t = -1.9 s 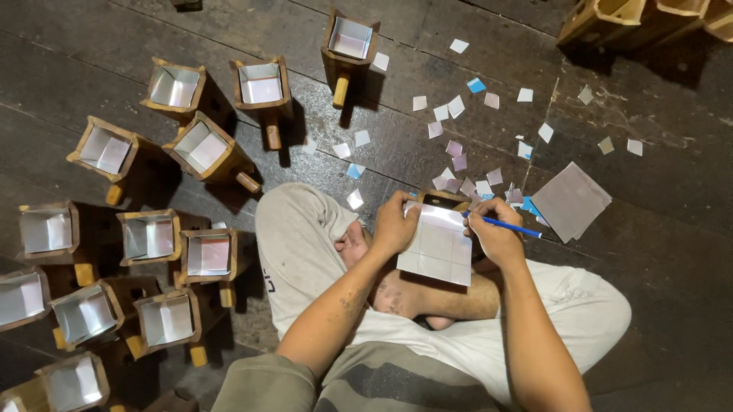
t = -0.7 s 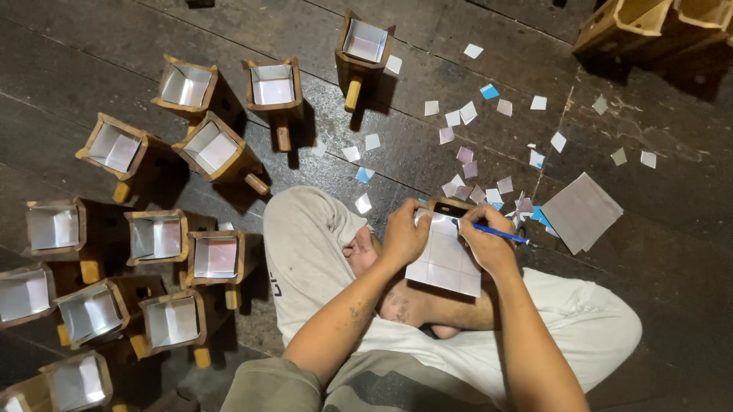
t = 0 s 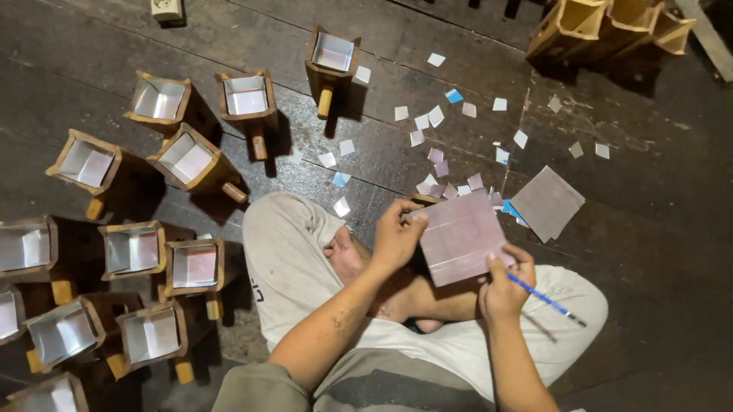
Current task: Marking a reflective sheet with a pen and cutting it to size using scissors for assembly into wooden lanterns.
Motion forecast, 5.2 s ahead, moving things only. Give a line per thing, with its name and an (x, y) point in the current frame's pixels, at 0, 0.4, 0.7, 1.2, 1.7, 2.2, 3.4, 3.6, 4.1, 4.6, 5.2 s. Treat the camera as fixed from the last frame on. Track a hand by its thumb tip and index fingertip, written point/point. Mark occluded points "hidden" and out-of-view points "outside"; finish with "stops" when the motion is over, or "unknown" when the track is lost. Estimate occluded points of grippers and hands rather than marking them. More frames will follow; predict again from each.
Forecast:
square pinkish reflective sheet: (463, 237) (477, 245) (462, 251) (479, 244) (480, 249) (478, 257) (436, 266) (431, 261) (433, 257) (437, 260) (433, 269)
blue pen: (544, 299) (569, 293) (549, 281) (565, 280) (596, 275) (599, 279) (520, 264) (509, 264) (504, 256) stops
unlined wooden lantern with handle: (424, 206) (426, 229) (426, 225) (432, 242) (443, 218) (443, 218) (434, 231) (433, 227) (431, 226) (435, 228) (437, 230)
left hand: (422, 218)/(417, 210) (420, 213)/(420, 205) (412, 226)/(407, 216) (413, 234)/(410, 219) (441, 229)/(443, 212) (436, 228)/(445, 219) (392, 238)/(403, 212) (401, 231)/(410, 215) (392, 232)/(393, 216) (410, 244)/(399, 223) (408, 242)/(404, 225)
right hand: (492, 256)/(507, 248) (515, 248)/(534, 241) (498, 247)/(511, 237) (513, 243)/(526, 235) (519, 243)/(539, 233) (520, 250)/(538, 243) (466, 252)/(475, 241) (461, 250)/(469, 241) (459, 242)/(468, 233) (461, 242)/(469, 228) (461, 245)/(464, 233)

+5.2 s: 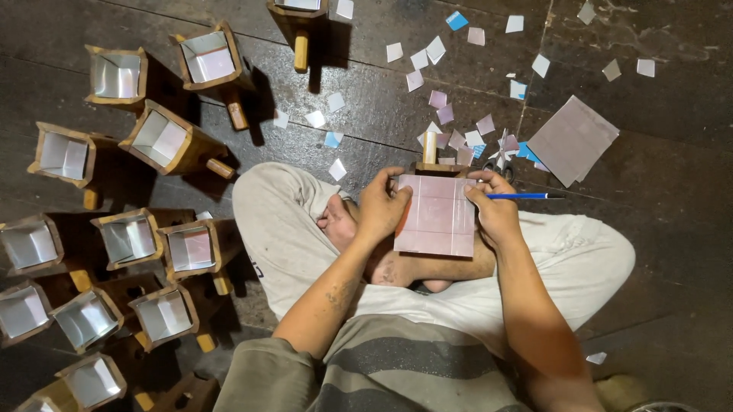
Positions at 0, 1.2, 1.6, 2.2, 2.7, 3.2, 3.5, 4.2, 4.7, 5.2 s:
blue pen: (518, 196) (517, 198) (518, 193) (519, 194) (521, 197) (517, 194) (550, 199) (465, 193) (462, 188) (461, 185)
right hand: (466, 188)/(470, 175) (466, 190)/(468, 178) (464, 189)/(465, 178) (464, 190)/(465, 181) (466, 190)/(467, 181) (465, 188)/(467, 180) (520, 169)/(515, 167) (426, 184)/(435, 184) (425, 181)/(430, 180) (423, 179)/(429, 179)

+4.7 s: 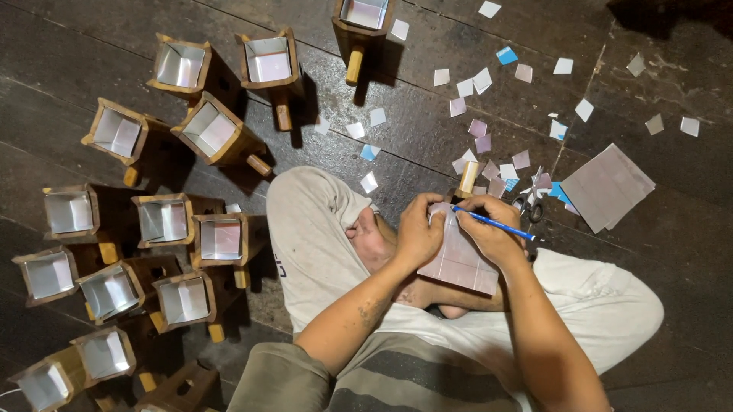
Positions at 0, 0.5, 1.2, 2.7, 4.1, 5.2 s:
square pinkish reflective sheet: (459, 251) (459, 249) (456, 250) (465, 227) (455, 241) (458, 243)
blue pen: (496, 224) (495, 222) (533, 237) hidden (540, 237) (519, 231)
right hand: (458, 212)/(464, 212) (457, 210)/(462, 210) (495, 222)/(502, 215) (495, 212)/(498, 194) (495, 216)/(500, 219) (477, 215)/(481, 214)

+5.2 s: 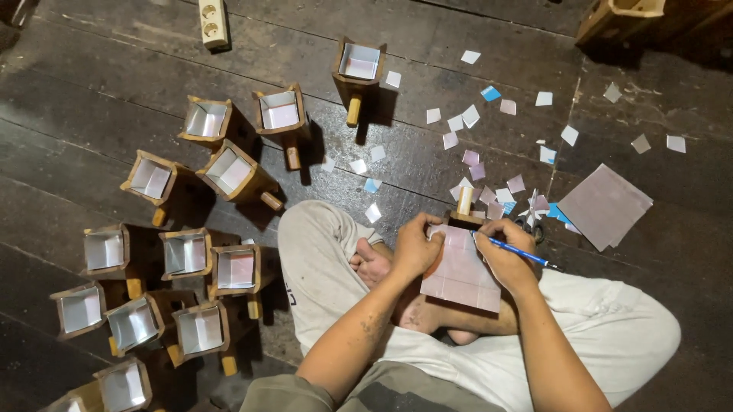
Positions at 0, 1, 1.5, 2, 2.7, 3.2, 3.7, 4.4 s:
square pinkish reflective sheet: (463, 268) (465, 268) (481, 263) (516, 261) (479, 271) (461, 269) stops
blue pen: (519, 253) (538, 257) (569, 336) (633, 336) (583, 272) (540, 256) stops
left hand: (441, 234)/(440, 223) (442, 235)/(441, 223) (440, 242)/(436, 227) (465, 231)/(471, 217) (438, 238)/(431, 225) (435, 236)/(432, 216) (435, 235)/(435, 221) (434, 235)/(434, 224)
right hand: (478, 238)/(482, 238) (493, 233)/(497, 232) (514, 304)/(531, 278) (563, 282)/(572, 273) (520, 251)/(520, 242) (485, 247)/(492, 235) stops

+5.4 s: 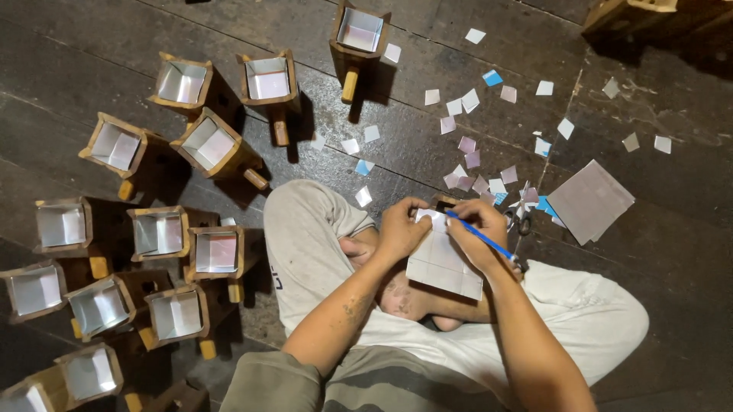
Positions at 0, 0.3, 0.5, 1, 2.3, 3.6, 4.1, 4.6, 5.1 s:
square pinkish reflective sheet: (446, 255) (445, 256) (446, 257) (446, 255) (447, 252) (453, 250) (463, 227) (408, 187) (401, 184)
blue pen: (483, 238) (480, 231) (480, 230) (481, 229) (522, 245) (555, 228) (533, 234) (513, 241) (513, 241)
black-handled scissors: (520, 213) (520, 213) (520, 213) (520, 213) (520, 213) (520, 213) (543, 206) (595, 215) outside
left hand: (427, 219)/(426, 208) (427, 219)/(427, 209) (428, 220)/(427, 209) (427, 219)/(428, 208) (428, 217)/(428, 206) (427, 216)/(428, 204) (423, 208)/(414, 182) (379, 203)/(377, 191) (367, 206)/(365, 191)
right hand: (449, 221)/(459, 221) (444, 220)/(453, 219) (443, 220)/(453, 220) (443, 219)/(452, 221) (481, 227)/(487, 228) (519, 214)/(529, 211) (544, 217)/(551, 194) (625, 199)/(618, 204) outside/(713, 183)

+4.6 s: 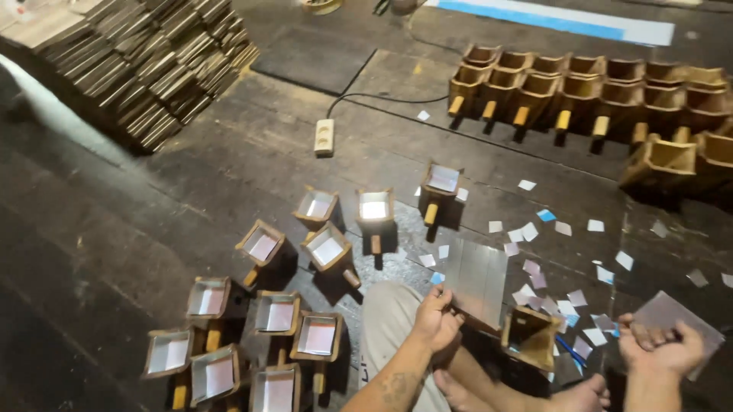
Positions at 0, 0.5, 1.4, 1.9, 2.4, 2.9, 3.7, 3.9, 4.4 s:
square pinkish reflective sheet: (475, 282) (472, 274) (471, 339) (490, 317) (520, 251) (572, 192) (600, 203) (597, 204) (609, 204)
black-handled scissors: (655, 336) outside (694, 301) (698, 313) (702, 324) (705, 334) (706, 300) (727, 314) (675, 308)
left hand: (450, 292)/(448, 282) (442, 290)/(441, 278) (432, 357)/(428, 335) (444, 342)/(438, 318) (490, 263)/(477, 248) (527, 233)/(522, 224) (564, 249)/(547, 239) (567, 252)/(542, 235) (577, 260)/(543, 222)
right hand: (681, 322)/(676, 326) (725, 248)/(714, 262) (654, 253)/(588, 240) unknown

